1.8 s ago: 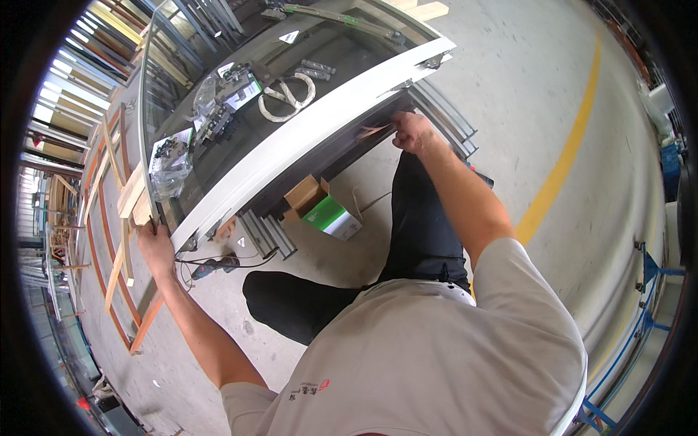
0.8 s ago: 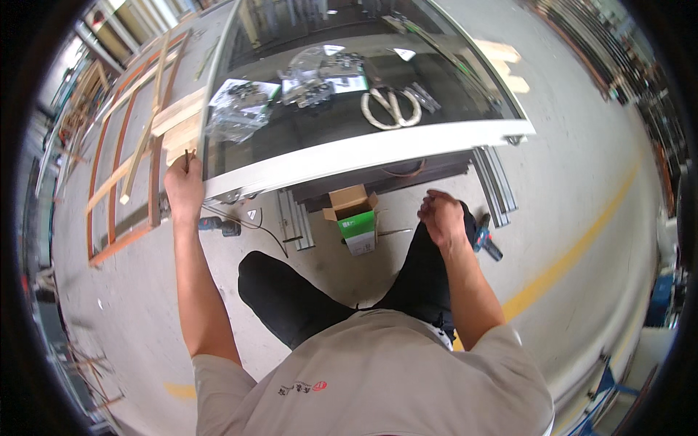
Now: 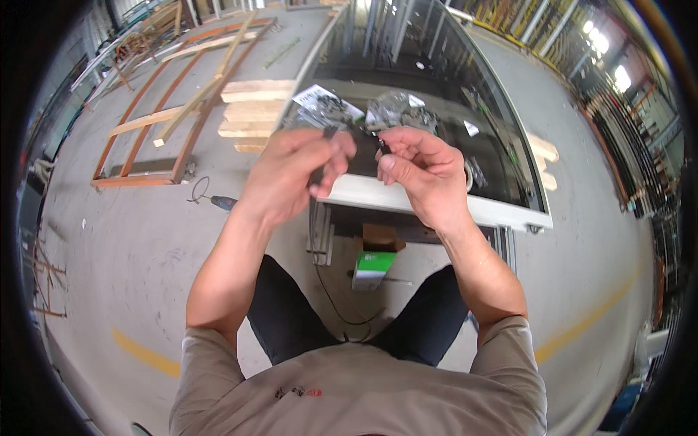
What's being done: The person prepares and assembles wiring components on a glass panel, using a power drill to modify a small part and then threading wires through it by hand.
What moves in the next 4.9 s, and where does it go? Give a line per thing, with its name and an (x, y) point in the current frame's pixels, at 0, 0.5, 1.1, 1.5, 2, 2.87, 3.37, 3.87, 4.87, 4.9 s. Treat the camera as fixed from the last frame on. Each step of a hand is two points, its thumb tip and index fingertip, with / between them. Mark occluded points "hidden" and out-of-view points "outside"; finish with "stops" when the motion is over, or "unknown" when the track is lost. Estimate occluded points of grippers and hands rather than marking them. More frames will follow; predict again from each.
brown and black belt strips: (316, 256) (336, 166) (340, 166) (339, 164) (340, 154) (396, 157) (400, 160) (396, 161) (394, 160) (392, 156)
small metal belt clamp: (382, 146) (376, 70) (379, 73) hidden hidden (382, 91) (383, 82) stops
left hand: (336, 143)/(348, 153) (369, 73)/(374, 67) (387, 95)/(384, 98) (372, 88)/(372, 91) (372, 90)/(372, 96) (364, 73)/(364, 81) (382, 83)/(383, 81) (378, 85)/(381, 79) (376, 79)/(385, 82) (375, 77)/(385, 82)
right hand: (385, 163)/(383, 138) (380, 77)/(382, 63) (380, 82)/(380, 77) (372, 80)/(371, 78) (379, 73)/(374, 75) (398, 76)/(393, 77) (392, 83)/(386, 87) (394, 86)/(385, 93) (396, 82)/(392, 86) (402, 79)/(397, 82)

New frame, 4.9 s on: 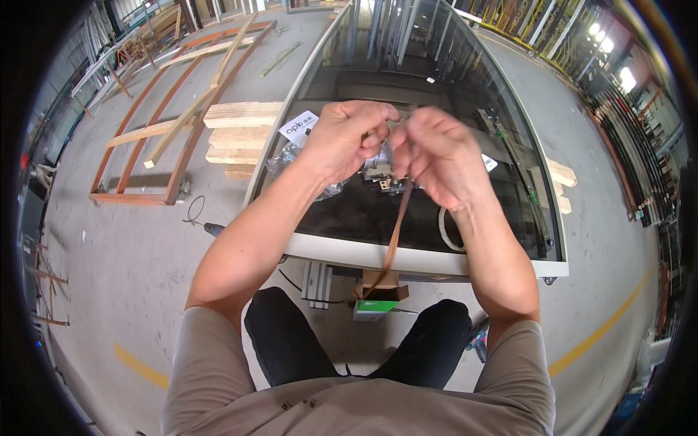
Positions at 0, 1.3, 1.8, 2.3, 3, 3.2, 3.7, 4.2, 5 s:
brown and black belt strips: (398, 227) (420, 244) (428, 238) (423, 239) (422, 237) (421, 239) (418, 247) (426, 248) (425, 258)
small metal belt clamp: (393, 119) (401, 125) (396, 115) (395, 131) (396, 134) (398, 136) (400, 139) (389, 127) (396, 133)
left hand: (380, 110)/(393, 115) (397, 141)/(400, 132) (390, 129)/(393, 110) (392, 145)/(402, 119) (392, 143)/(400, 123) (390, 147)/(402, 126) (393, 150)/(404, 130) (389, 136)/(395, 126) (392, 144)/(399, 126)
right hand: (415, 120)/(409, 124) (410, 130)/(417, 130) (418, 121)/(418, 120) (407, 134)/(412, 131) (409, 140)/(411, 138) (412, 144)/(417, 142) (411, 144)/(420, 145) (481, 90)/(456, 92) (413, 139)/(411, 139)

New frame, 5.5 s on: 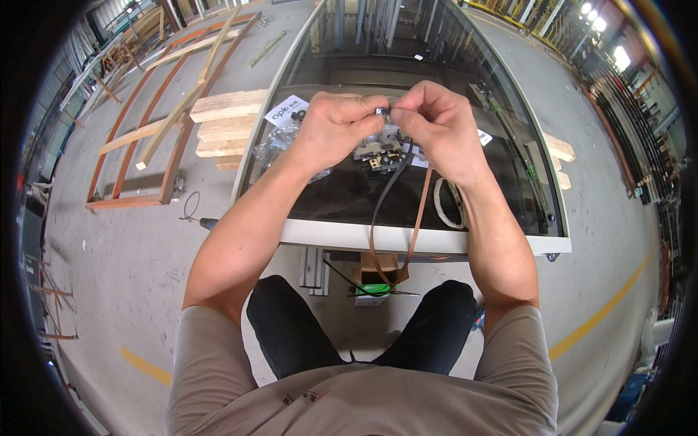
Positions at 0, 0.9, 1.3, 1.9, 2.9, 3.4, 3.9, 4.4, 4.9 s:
brown and black belt strips: (416, 234) (412, 229) (415, 230) (403, 195) (389, 216) (366, 218) (335, 200) (334, 202) (342, 212)
small metal belt clamp: (383, 111) (384, 118) (386, 118) (371, 104) (376, 91) (342, 79) (297, 51) (331, 60) hidden
left hand: (380, 123)/(385, 105) (378, 127)/(387, 109) (378, 129)/(386, 110) (370, 117)/(377, 116) (365, 85)/(374, 84) (346, 90)/(354, 96) (293, 50)/(308, 55) (331, 55)/(346, 63) (347, 88)/(346, 95)
right hand: (396, 113)/(400, 116) (397, 118)/(401, 123) (399, 117)/(401, 124) (375, 122)/(373, 121) (388, 123)/(383, 132) (357, 131)/(367, 140) (393, 110)/(390, 102) (383, 129)/(377, 125) (375, 122)/(368, 113)

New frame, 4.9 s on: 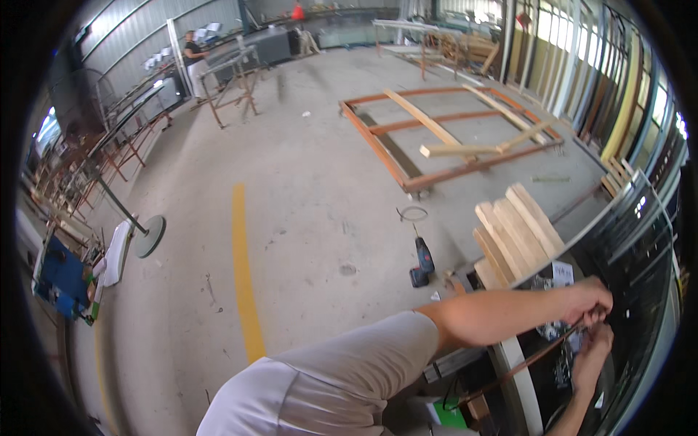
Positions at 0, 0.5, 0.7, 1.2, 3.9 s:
left hand: (608, 307)/(604, 311) (606, 338)/(602, 335) (601, 345)/(601, 341) (603, 339)/(599, 336) (610, 339)/(600, 340)
right hand: (591, 339)/(596, 330) (612, 339)/(614, 336) (612, 343)/(617, 338) (610, 341)/(610, 341) unknown

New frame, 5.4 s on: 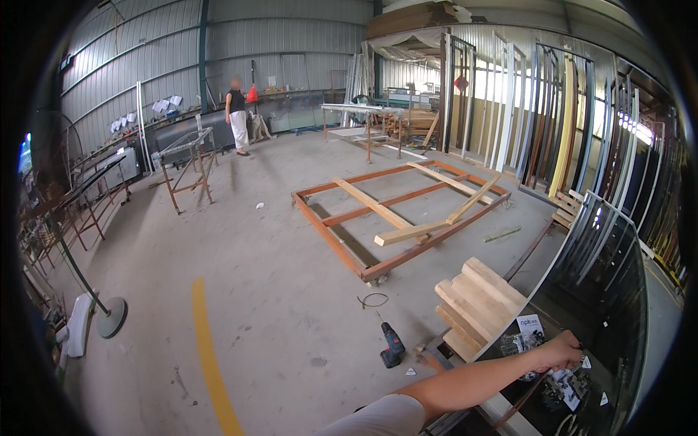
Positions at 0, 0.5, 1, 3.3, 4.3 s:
brown and black belt strips: (520, 403) (516, 403) (523, 397) hidden (419, 386)
left hand: (578, 357)/(571, 363) (573, 362)/(567, 366) (578, 342)/(572, 350) (517, 410)/(506, 414) (499, 310)/(499, 311)

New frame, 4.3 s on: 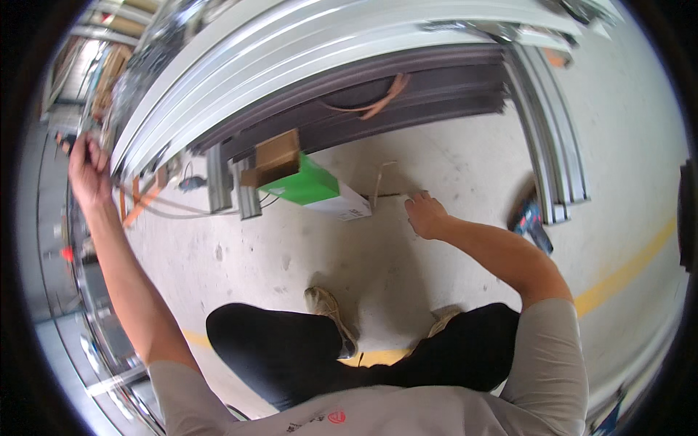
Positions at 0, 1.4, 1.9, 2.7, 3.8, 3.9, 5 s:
brown and black belt strips: (164, 207) (232, 266) (180, 257) (154, 303) (153, 325) (153, 320) (148, 325)
blue cordless drill with red switch: (530, 221) (530, 221) (530, 206) hidden (171, 340) (171, 334) (186, 370)
black-handled screwdriver: (406, 195) (403, 248) stops
left hand: (83, 137)/(90, 131) (110, 227)/(115, 233) (103, 210)/(110, 214) (78, 270)/(80, 270) (70, 276)/(71, 272) (71, 271)/(73, 267) (68, 281)/(66, 266)
right hand: (414, 216)/(415, 206) (486, 256)/(500, 242) (535, 216)/(545, 208) unknown

